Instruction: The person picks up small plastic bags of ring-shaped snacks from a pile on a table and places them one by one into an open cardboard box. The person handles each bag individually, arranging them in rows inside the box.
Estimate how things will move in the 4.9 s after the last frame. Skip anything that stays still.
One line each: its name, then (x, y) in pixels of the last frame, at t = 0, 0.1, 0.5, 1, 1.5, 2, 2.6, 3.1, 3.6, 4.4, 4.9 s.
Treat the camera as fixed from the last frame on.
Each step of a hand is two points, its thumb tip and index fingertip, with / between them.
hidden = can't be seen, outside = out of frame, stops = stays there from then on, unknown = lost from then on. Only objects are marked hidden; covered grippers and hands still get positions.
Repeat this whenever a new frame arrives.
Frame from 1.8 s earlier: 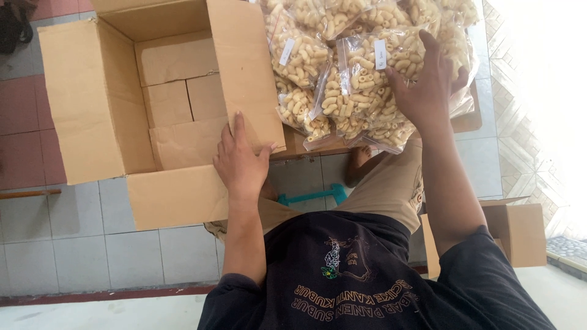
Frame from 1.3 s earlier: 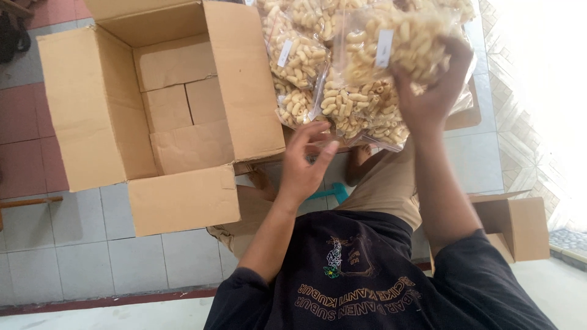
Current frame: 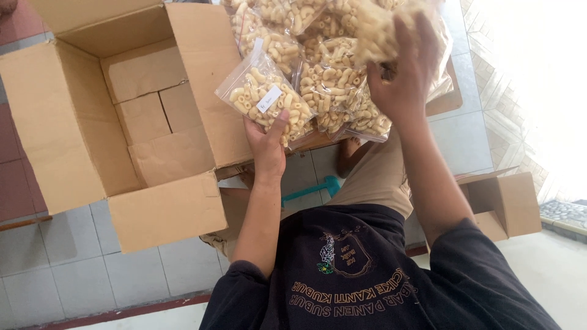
clear zip bag of snacks with white label: (266, 98) (265, 100) (302, 131) (279, 94) (288, 106) (298, 111) (313, 121) (311, 123) (313, 130) (308, 129) (306, 120)
clear zip bag of snacks: (387, 32) (383, 34) (370, 39) stops
left hand: (285, 112)/(259, 97) (286, 115)/(258, 98) (319, 161)/(297, 129) (291, 113)/(276, 92) (287, 116)/(280, 101) (291, 118)/(289, 102) (299, 124)/(296, 106) (285, 118)/(289, 114) (287, 114)/(286, 108) (293, 117)/(299, 112) (291, 110)/(297, 106)
right hand: (374, 56)/(397, 18) (368, 68)/(383, 11) (312, 152)/(322, 111) (298, 101)/(302, 86) (302, 133)/(307, 114) (310, 113)/(312, 105) (325, 96)/(322, 98) (331, 92)/(327, 104) (313, 104)/(318, 100) (315, 107)/(318, 97) (320, 103)/(324, 98)

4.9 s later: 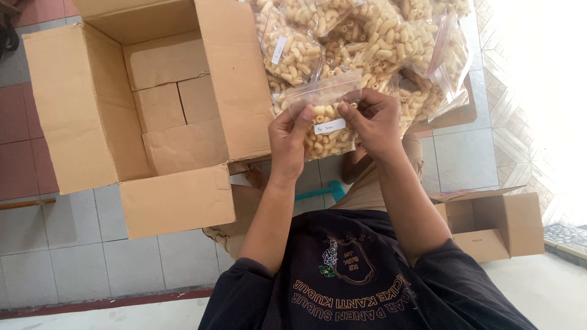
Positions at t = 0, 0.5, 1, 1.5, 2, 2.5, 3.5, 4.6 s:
clear zip bag of snacks with white label: (327, 119) (323, 114) (330, 107) (323, 103) (322, 104) (306, 101) (305, 86) (205, 97)
left hand: (313, 108)/(319, 105) (314, 107)/(315, 99) (332, 119)/(321, 98) (325, 112)/(312, 92) (331, 114)/(318, 88) (309, 107)/(296, 88) (316, 120)/(287, 82) (210, 152)/(181, 122)
right hand: (341, 104)/(344, 100) (344, 96)/(347, 95) (352, 87)/(353, 91) (346, 103)/(347, 92) (350, 95)/(352, 89) (333, 116)/(337, 97) (326, 116)/(327, 105) (255, 113)/(258, 76)

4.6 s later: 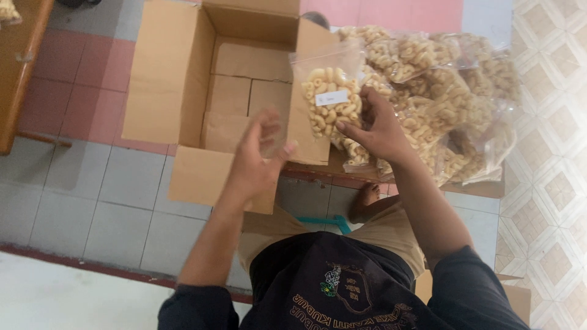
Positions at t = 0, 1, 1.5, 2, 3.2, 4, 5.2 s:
clear zip bag of snacks with white label: (330, 94) (251, 132) (251, 140) (254, 142) (272, 140) stops
labeled snack bag with red zip: (374, 84) (374, 84) (374, 84) (374, 84) (390, 78) (384, 116) (399, 143)
left hand: (296, 141)/(272, 110) (234, 140)/(223, 118) (245, 143)/(230, 137) (236, 127)/(246, 121) (374, 150)/(377, 132) (379, 132)/(375, 110) (391, 134)/(392, 119)
right hand: (336, 124)/(349, 96) (267, 136)/(248, 121) (272, 143)/(254, 142) (266, 138)/(256, 132) (389, 101)/(408, 79) (390, 139)/(390, 131) (421, 117)/(415, 115)

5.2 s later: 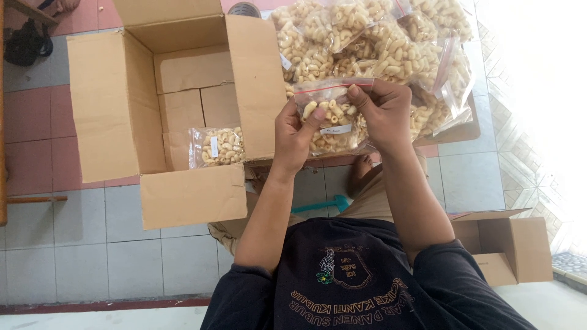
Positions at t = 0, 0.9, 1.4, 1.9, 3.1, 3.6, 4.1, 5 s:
labeled snack bag with red zip: (334, 116) (331, 115) (330, 111) (334, 104) (335, 96) (340, 103) (336, 99) (330, 93)
left hand: (323, 109)/(322, 94) (309, 102)/(317, 102) (306, 94)/(312, 88) (323, 112)/(314, 89) (336, 133)/(324, 96) (340, 126)/(328, 93) (330, 106)/(327, 88) (328, 105)/(322, 89)
right hand: (348, 84)/(344, 83) (336, 89)/(337, 91) (349, 87)/(347, 94) (349, 82)/(347, 80) (355, 96)/(355, 97) (349, 84)/(350, 87) (355, 78)/(354, 84) (338, 112)/(346, 77)

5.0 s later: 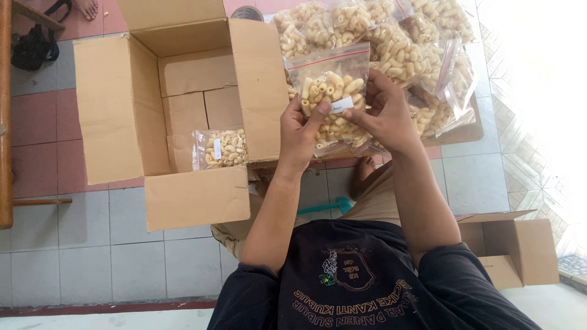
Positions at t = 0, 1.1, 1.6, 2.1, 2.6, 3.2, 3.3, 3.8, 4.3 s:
labeled snack bag with red zip: (332, 94) (330, 82) (326, 78) (321, 76) (324, 81) (326, 81) (326, 81) (311, 90) (257, 84)
left hand: (330, 107)/(324, 90) (341, 123)/(321, 86) (339, 123)/(320, 85) (337, 121)/(316, 86) (333, 115)/(317, 88) (331, 103)/(318, 78) (328, 100)/(316, 79) (290, 85)/(283, 69) (216, 88)/(211, 83)
right hand: (339, 113)/(348, 79) (338, 117)/(347, 95) (338, 118)/(344, 97) (340, 120)/(345, 100) (346, 108)/(347, 92) (339, 105)/(343, 88) (340, 108)/(342, 84) (327, 103)/(329, 88) (282, 94)/(280, 76)

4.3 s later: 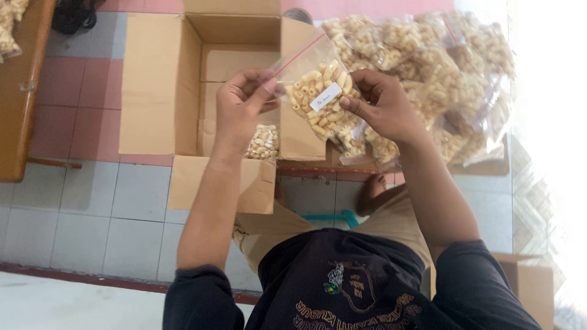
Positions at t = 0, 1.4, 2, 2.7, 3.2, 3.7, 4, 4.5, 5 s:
labeled snack bag with red zip: (315, 85) (246, 105) (251, 105) (252, 105) (252, 105) (252, 105) (251, 104) (252, 104) (262, 105)
labeled snack bag with red zip: hidden (388, 112) (388, 112) (388, 112) (388, 112) (388, 112) (388, 112) (388, 112) (390, 126)
left hand: (276, 82)/(271, 76) (233, 115)/(231, 90) (244, 120)/(243, 88) (246, 119)/(249, 97) (245, 120)/(250, 98) (248, 121)/(248, 97) (246, 119)/(250, 103) (247, 112)/(252, 100) (337, 121)/(337, 100)
right hand: (336, 99)/(336, 82) (254, 119)/(236, 94) (263, 120)/(255, 95) (269, 118)/(259, 95) (275, 116)/(260, 96) (267, 110)/(255, 94) (261, 111)/(254, 103) (271, 118)/(252, 113) (390, 108)/(382, 91)

